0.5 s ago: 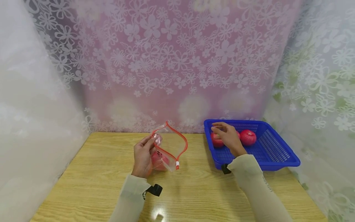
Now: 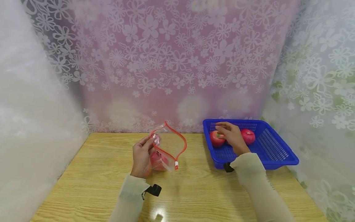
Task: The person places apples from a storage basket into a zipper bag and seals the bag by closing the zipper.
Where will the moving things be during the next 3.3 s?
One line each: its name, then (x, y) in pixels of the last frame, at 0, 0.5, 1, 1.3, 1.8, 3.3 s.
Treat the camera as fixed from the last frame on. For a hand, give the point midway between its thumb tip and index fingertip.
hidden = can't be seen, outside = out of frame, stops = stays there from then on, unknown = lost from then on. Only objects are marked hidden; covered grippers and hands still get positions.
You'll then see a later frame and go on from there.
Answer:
right hand: (219, 124) (225, 124) (232, 123) (235, 123) (243, 124) (258, 129)

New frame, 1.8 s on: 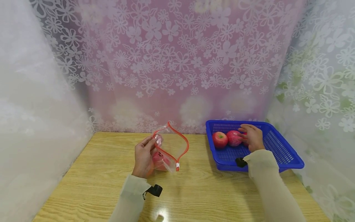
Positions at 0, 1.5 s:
right hand: (246, 125) (262, 130)

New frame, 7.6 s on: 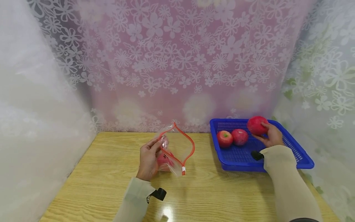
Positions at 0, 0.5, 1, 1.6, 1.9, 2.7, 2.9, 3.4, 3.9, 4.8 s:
red apple: (257, 126) (254, 127) (250, 127) (246, 128) (243, 129) (237, 131) (235, 131) (231, 131) (228, 132) (217, 135)
right hand: (264, 121) (262, 121) (258, 121) (256, 123) (253, 124) (247, 126) (244, 126) (240, 125) (236, 125) (226, 128)

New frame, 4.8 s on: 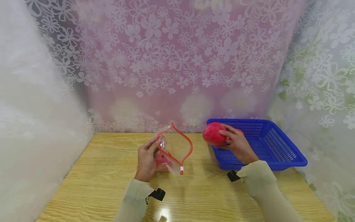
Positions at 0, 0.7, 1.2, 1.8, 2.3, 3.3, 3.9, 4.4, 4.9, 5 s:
red apple: (215, 134) (203, 139) (194, 140) (187, 141) (182, 143) (180, 146) (176, 154) stops
right hand: (223, 127) (210, 131) (201, 132) (193, 134) (187, 135) (183, 140) (185, 139) (193, 135) (201, 132) (203, 132)

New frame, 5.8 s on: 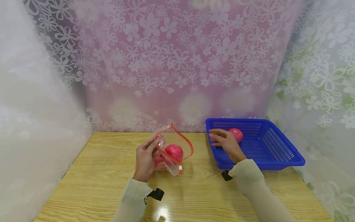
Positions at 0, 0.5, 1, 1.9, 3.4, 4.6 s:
right hand: (213, 132) (220, 132) (224, 131) (230, 127) (243, 125) (250, 125)

